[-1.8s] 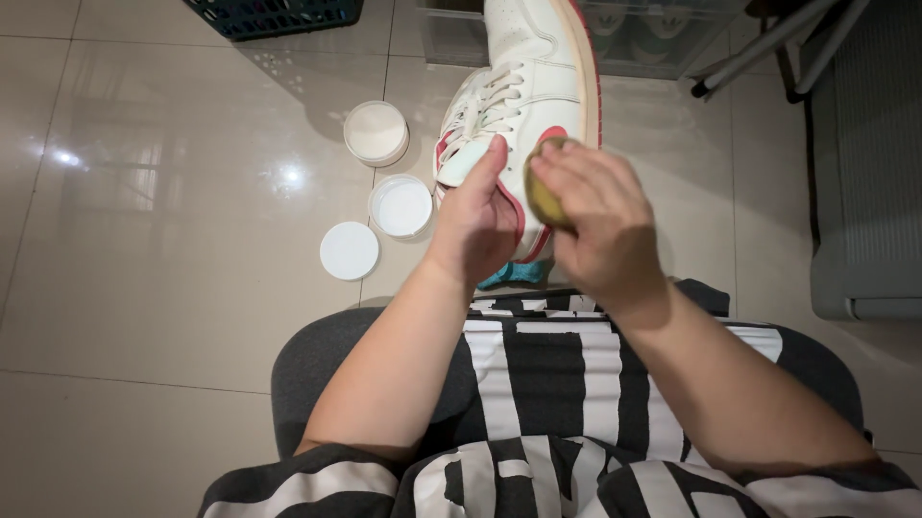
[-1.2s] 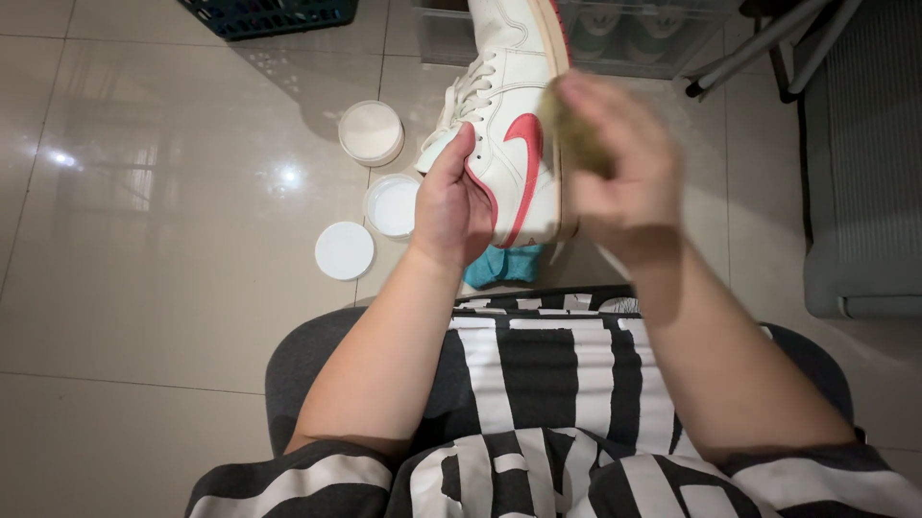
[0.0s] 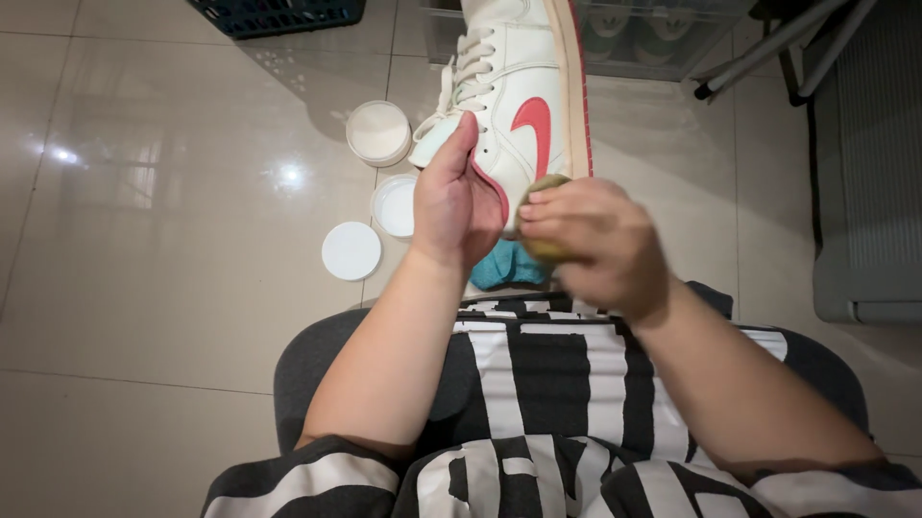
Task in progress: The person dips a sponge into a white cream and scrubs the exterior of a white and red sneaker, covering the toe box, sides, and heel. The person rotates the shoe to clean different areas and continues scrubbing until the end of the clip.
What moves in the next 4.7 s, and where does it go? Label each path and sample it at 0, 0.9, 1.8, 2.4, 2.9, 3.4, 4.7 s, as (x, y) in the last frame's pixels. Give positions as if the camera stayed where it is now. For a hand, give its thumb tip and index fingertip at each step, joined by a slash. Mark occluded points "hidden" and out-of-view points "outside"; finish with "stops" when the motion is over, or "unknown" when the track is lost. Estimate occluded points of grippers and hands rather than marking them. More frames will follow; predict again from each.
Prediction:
white and red sneaker: (524, 115) (493, 112) (510, 121) (518, 143) (502, 160) (513, 167) (512, 157)
round yellow-brown sponge: (545, 219) (582, 163) (596, 161) (615, 149) (623, 144) (556, 166) (524, 195)
left hand: (464, 115)/(512, 90) (439, 114)/(488, 88) (431, 99)/(499, 76) (478, 147)/(523, 152) (406, 179)/(485, 195) (418, 175)/(493, 203) (417, 152)/(494, 196)
right hand: (552, 239)/(531, 222) (597, 170)/(567, 147) (577, 185)/(593, 111) (595, 159)/(560, 137) (611, 151)/(620, 104) (564, 182)/(532, 160) (534, 213)/(505, 191)

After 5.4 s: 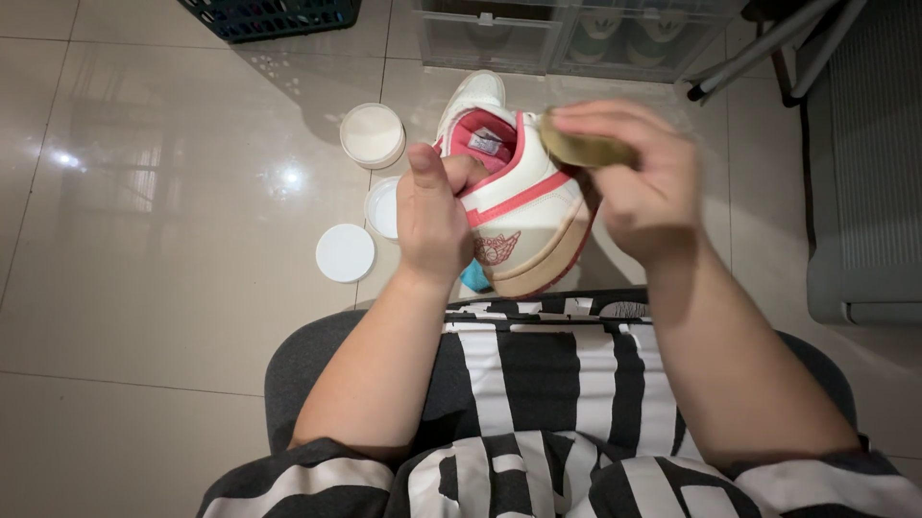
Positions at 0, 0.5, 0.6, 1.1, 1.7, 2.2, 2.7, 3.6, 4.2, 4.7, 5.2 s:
white and red sneaker: (524, 194) (519, 162) (515, 166) (497, 162) (489, 166) (492, 166) (499, 143) (487, 145) (499, 146) (499, 160) (505, 137)
round yellow-brown sponge: (585, 144) (525, 221) (535, 218) (521, 219) (526, 226) (579, 151) (547, 186) (541, 176) (524, 215) (573, 147) (533, 209)
left hand: (406, 155)/(490, 205) (380, 140)/(470, 198) (375, 138)/(467, 196) (366, 142)/(450, 188) (346, 144)/(438, 187) (352, 129)/(435, 171) (373, 107)/(459, 149) (368, 107)/(446, 158) (387, 102)/(446, 163) stops
right hand: (608, 163)/(559, 129) (549, 241)/(503, 221) (561, 231)/(520, 213) (560, 238)/(513, 219) (563, 252)/(510, 230) (600, 164)/(567, 142) (566, 206)/(531, 187) (562, 197)/(529, 173) (522, 251)/(496, 237) (595, 157)/(555, 142) (529, 240)/(509, 229)

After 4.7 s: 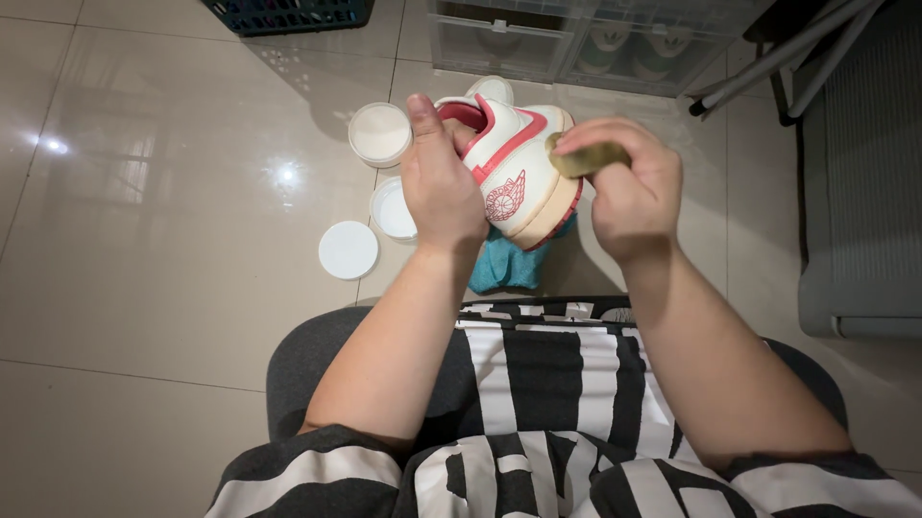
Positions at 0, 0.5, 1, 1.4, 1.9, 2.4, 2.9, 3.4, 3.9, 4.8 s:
white and red sneaker: (513, 164) (521, 142) (523, 163) (524, 149) (519, 154) (519, 166) (525, 146) (530, 166) (525, 152) (520, 163)
round yellow-brown sponge: (585, 155) (547, 214) (600, 151) (547, 221) (594, 188) (598, 145) (548, 221) (601, 169) (542, 204) (622, 156)
left hand: (409, 106)/(468, 166) (407, 107)/(463, 168) (406, 105)/(475, 165) (412, 107)/(470, 165) (411, 107)/(471, 166) (396, 106)/(475, 166) (411, 104)/(468, 167) (420, 111)/(480, 179) (433, 114)/(486, 180) (385, 116)/(470, 171)
right hand: (606, 166)/(568, 149) (542, 244)/(523, 233) (621, 175)/(584, 149) (548, 248)/(528, 239) (611, 204)/(579, 191) (614, 160)/(583, 140) (546, 247)/(531, 241) (623, 194)/(581, 167) (567, 217)/(524, 195) (641, 176)/(600, 156)

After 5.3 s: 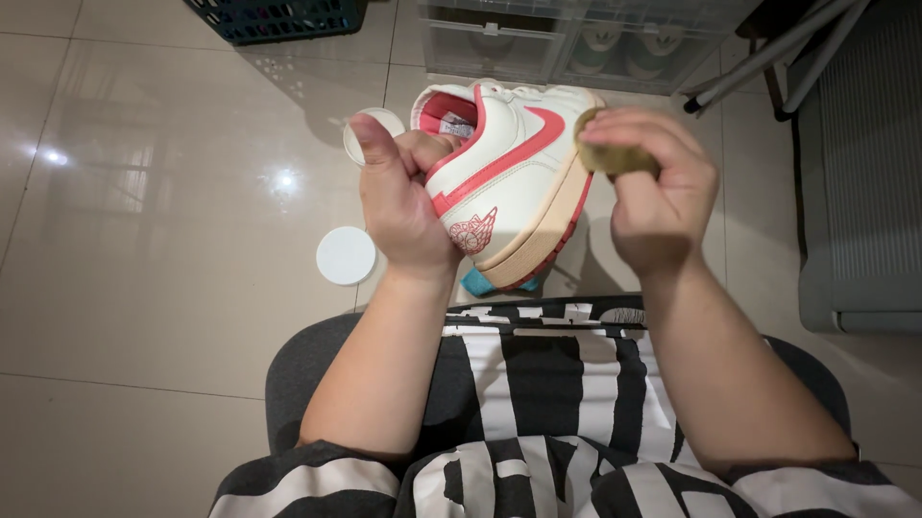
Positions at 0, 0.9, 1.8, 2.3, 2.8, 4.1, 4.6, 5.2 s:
white and red sneaker: (510, 176) (522, 185) (498, 162) (503, 149) (518, 150) (563, 155) (550, 152) (538, 157)
round yellow-brown sponge: (614, 148) (651, 123) (575, 189) (542, 214) (563, 214) (664, 140) (631, 145) (602, 164)
left hand: (352, 136)/(438, 192) (339, 144)/(431, 219) (371, 121)/(457, 174) (376, 114)/(450, 169) (393, 114)/(468, 144) (566, 172)/(587, 161) (544, 170)/(570, 179) (522, 167)/(542, 190)
right hand: (635, 170)/(595, 150) (661, 135)/(631, 122) (594, 202)/(558, 188) (528, 249)/(509, 231) (558, 276)/(536, 248) (630, 150)/(658, 102) (609, 186)/(607, 136) (603, 187)/(588, 149)

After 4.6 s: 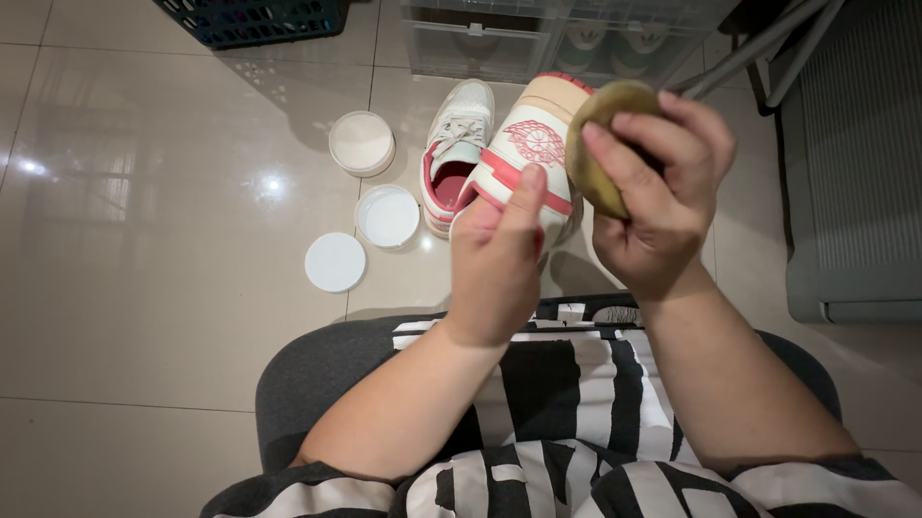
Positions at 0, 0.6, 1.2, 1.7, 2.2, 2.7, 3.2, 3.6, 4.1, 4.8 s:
white and red sneaker: (533, 155) (522, 160) (521, 154) (515, 152) (529, 168) (530, 183) (541, 182) (530, 160) (542, 179) (533, 171)
round yellow-brown sponge: (614, 147) (586, 167) (595, 178) (649, 144) (644, 157) (654, 151) (648, 176) (643, 193) (645, 182) (629, 200)
left hand: (527, 174)/(554, 182) (506, 171)/(527, 193) (504, 169)/(530, 183) (528, 178)/(550, 186) (536, 178)/(558, 181) (567, 210)/(574, 216) (541, 198)/(567, 196) (506, 160)/(533, 144) (525, 141)/(561, 153) (523, 144)/(556, 146)
right hand: (593, 188)/(590, 138) (587, 189)/(571, 152) (585, 190)/(573, 163) (627, 142)/(638, 114) (606, 173)/(627, 139) (605, 157)/(629, 140) (598, 171)/(627, 180) (621, 190)/(649, 177) (607, 240)/(622, 187) (608, 200)/(621, 162)

